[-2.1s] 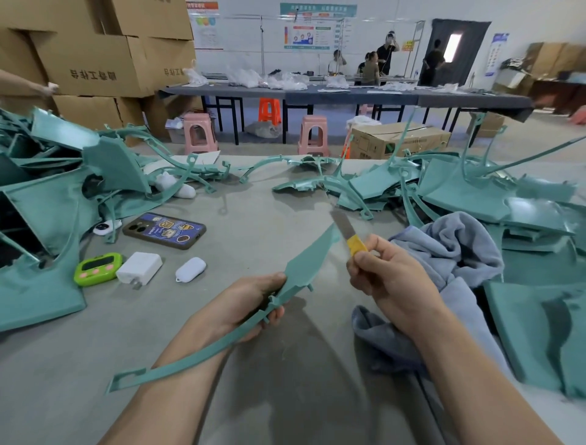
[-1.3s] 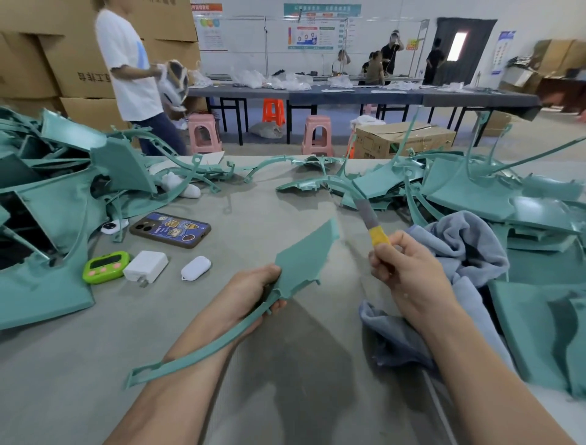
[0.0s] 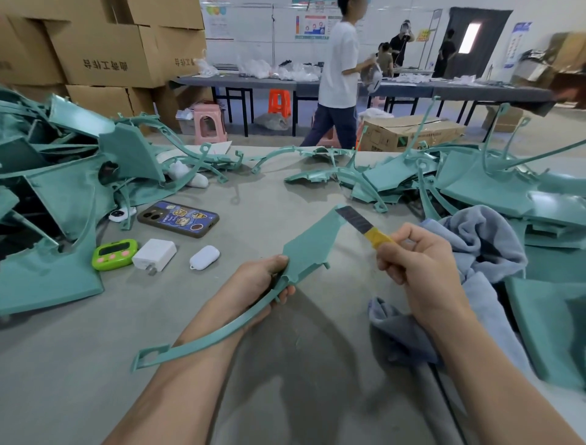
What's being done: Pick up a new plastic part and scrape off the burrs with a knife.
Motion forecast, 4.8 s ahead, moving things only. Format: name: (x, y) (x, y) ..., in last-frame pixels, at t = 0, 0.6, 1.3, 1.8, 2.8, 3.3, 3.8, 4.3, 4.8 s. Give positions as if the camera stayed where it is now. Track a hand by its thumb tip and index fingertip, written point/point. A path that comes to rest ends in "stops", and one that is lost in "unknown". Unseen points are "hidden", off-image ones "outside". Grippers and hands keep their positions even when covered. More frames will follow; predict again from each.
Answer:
teal plastic panel with long curved arm: (308, 251) (301, 247) (303, 249) (301, 249) (271, 247) (263, 246) (273, 234) (272, 230) (271, 228)
yellow-handled utility knife: (375, 236) (361, 240) (369, 236) (348, 252) (332, 265) (355, 255) (337, 259) stops
left hand: (286, 261)/(295, 270) (282, 260)/(288, 269) (281, 259)/(287, 269) (281, 260)/(287, 270) (243, 249)/(248, 253) (239, 253)/(245, 257) (262, 249)/(257, 239) (261, 247)/(253, 234) (259, 245)/(252, 233)
right hand: (376, 252)/(392, 253) (364, 251)/(373, 255) (371, 249)/(382, 253) (353, 261)/(363, 264) (339, 271)/(346, 278) (362, 261)/(362, 268) (345, 262)/(350, 271) stops

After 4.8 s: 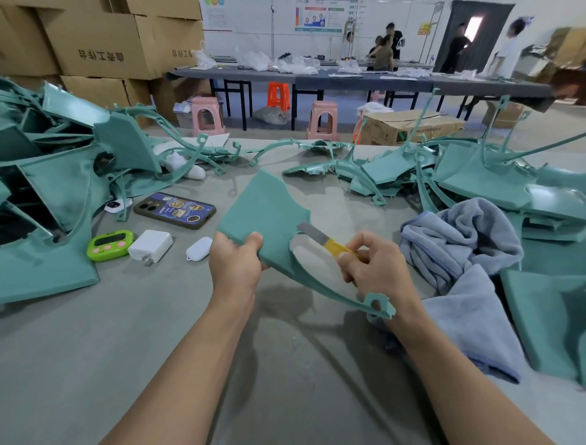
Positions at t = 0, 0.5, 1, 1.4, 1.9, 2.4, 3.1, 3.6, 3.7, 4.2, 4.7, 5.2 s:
teal plastic panel with long curved arm: (267, 219) (241, 213) (248, 207) (256, 207) (244, 207) (277, 243) (311, 241) (307, 243) (307, 245) (310, 241) (313, 244) (318, 244)
yellow-handled utility knife: (335, 248) (383, 226) (322, 244) (334, 245) (333, 245) (372, 222) (415, 221) (337, 229) (327, 234) (349, 230) (350, 228) (354, 227)
left hand: (255, 237)/(249, 224) (242, 237)/(232, 226) (263, 226)/(260, 219) (272, 230)/(273, 221) (260, 234)/(255, 222) (271, 251)/(271, 243) (301, 240)/(290, 246) (295, 233)/(287, 253) (298, 234)/(287, 255) (299, 235)/(292, 251) (307, 235)/(297, 251) (311, 240)/(299, 256)
right hand: (339, 255)/(346, 261) (384, 243)/(385, 246) (325, 250)/(324, 260) (337, 246)/(335, 255) (338, 245)/(340, 254) (365, 230)/(372, 236) (405, 231)/(414, 235) (341, 236)/(346, 249) (331, 240)/(338, 254) (353, 234)/(358, 248) (355, 232)/(353, 243) (361, 231)/(355, 242)

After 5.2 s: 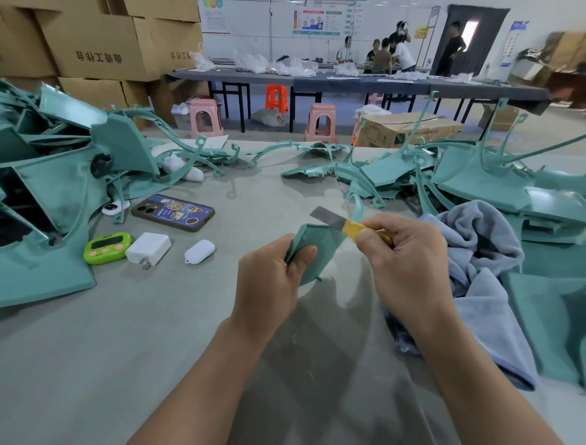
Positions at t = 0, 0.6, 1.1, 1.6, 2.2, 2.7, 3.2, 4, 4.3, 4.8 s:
teal plastic panel with long curved arm: (318, 246) (315, 244) (310, 245) (311, 215) (330, 234) (308, 245) (311, 236) (326, 263) (325, 258) (323, 256)
yellow-handled utility knife: (353, 229) (364, 222) (384, 213) (362, 219) (363, 223) (384, 218) (389, 208) (351, 236) (351, 232) (337, 236)
left hand: (310, 242)/(298, 259) (302, 238)/(289, 262) (292, 226)/(299, 231) (304, 236)/(304, 214) (333, 257)/(316, 216) (295, 231)/(290, 221) (292, 225)/(290, 208) (328, 243)/(332, 239) (324, 249)/(332, 258) (319, 243)/(323, 251)
right hand: (361, 233)/(355, 244) (373, 227)/(366, 238) (392, 221)/(383, 228) (360, 228)/(359, 238) (359, 232)/(334, 229) (377, 227)/(371, 230) (382, 218)/(379, 227) (342, 245)/(335, 253) (347, 241)/(340, 250) (338, 236)/(353, 265)

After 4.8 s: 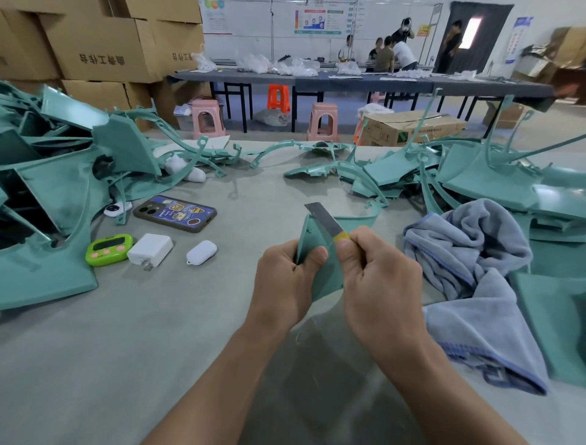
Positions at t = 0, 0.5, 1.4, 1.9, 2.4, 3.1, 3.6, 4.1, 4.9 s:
teal plastic panel with long curved arm: (327, 257) (307, 233) (323, 243) (328, 251) (331, 254) (329, 259) (329, 261) (328, 253) (326, 259)
yellow-handled utility knife: (341, 237) (385, 227) (364, 229) (350, 233) (364, 228) (388, 219) (381, 220) (383, 229) (382, 231)
left hand: (323, 244)/(326, 252) (292, 233)/(290, 253) (313, 246)/(307, 265) (322, 251)/(310, 273) (321, 252)/(320, 269) (315, 244)/(325, 246) (321, 249)/(327, 247) (318, 257)/(329, 242) (311, 236)/(320, 238)
right hand: (341, 236)/(357, 266) (391, 227)/(397, 260) (369, 229)/(373, 256) (357, 231)/(363, 259) (369, 228)/(377, 256) (397, 219)/(397, 248) (386, 220)/(387, 251) (378, 229)/(371, 236) (376, 231)/(371, 245)

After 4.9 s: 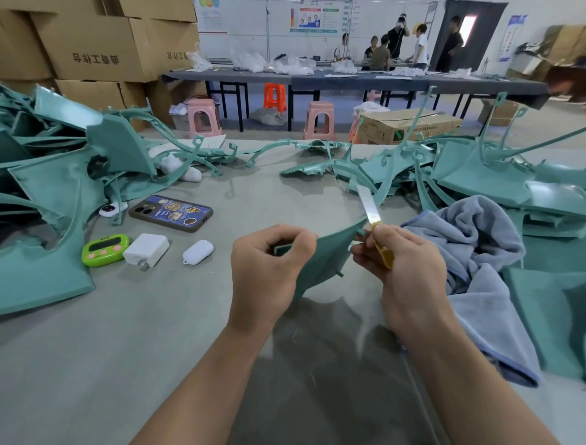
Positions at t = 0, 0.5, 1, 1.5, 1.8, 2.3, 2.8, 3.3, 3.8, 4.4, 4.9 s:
teal plastic panel with long curved arm: (322, 257) (330, 258) (335, 251) (335, 252) (322, 247) (329, 248) (326, 253) (315, 252) (318, 255) (320, 252) (317, 256)
yellow-handled utility knife: (377, 228) (379, 228) (380, 225) (385, 225) (365, 223) (363, 231) (345, 233) (332, 241) (343, 234) (366, 230) (339, 236)
left hand: (307, 234)/(315, 236) (325, 241)/(327, 241) (328, 245)/(330, 237) (328, 253)/(331, 245) (314, 243)/(309, 248) (325, 245)/(322, 256) (330, 246)/(323, 261) (314, 241)/(317, 243) (312, 243)/(319, 249) (315, 246)/(305, 260) (315, 244)/(303, 264)
right hand: (371, 228)/(366, 243) (375, 227)/(367, 244) (376, 225)/(367, 241) (385, 224)/(367, 240) (370, 222)/(371, 249) (374, 232)/(379, 263) (352, 230)/(362, 258) (340, 236)/(356, 264) (355, 230)/(371, 256) (365, 228)/(381, 261) (346, 234)/(363, 265)

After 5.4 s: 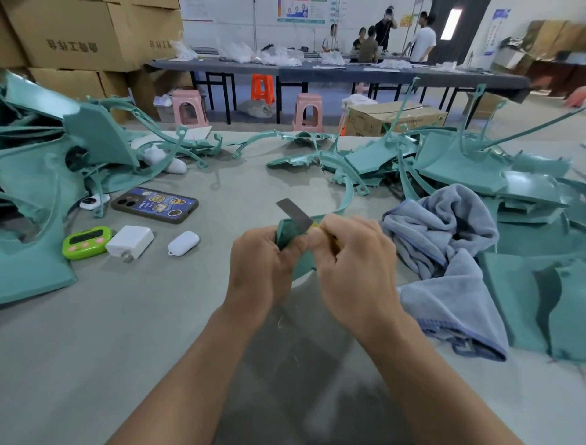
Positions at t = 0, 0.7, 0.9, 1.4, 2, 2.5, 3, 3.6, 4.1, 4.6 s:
teal plastic panel with long curved arm: (299, 244) (301, 243) (291, 247) (263, 248) (260, 256) stops
yellow-handled utility knife: (312, 228) (339, 218) (374, 217) (350, 223) (393, 218) (397, 222) (410, 205) (399, 208) (375, 218) (382, 221)
left hand: (303, 232)/(288, 254) (299, 234)/(291, 246) (292, 235)/(292, 230) (251, 240)/(263, 229) (249, 243)/(262, 234) (253, 247)/(264, 244) (250, 243)/(267, 240) (245, 245)/(264, 237) (255, 246)/(261, 239) (255, 246)/(262, 242)
right hand: (318, 223)/(339, 253) (346, 219)/(363, 244) (378, 211)/(390, 241) (355, 221)/(374, 246) (396, 218)/(404, 239) (397, 224)/(406, 247) (409, 210)/(408, 237) (396, 220)/(400, 239) (374, 219)/(386, 242) (379, 221)/(386, 242)

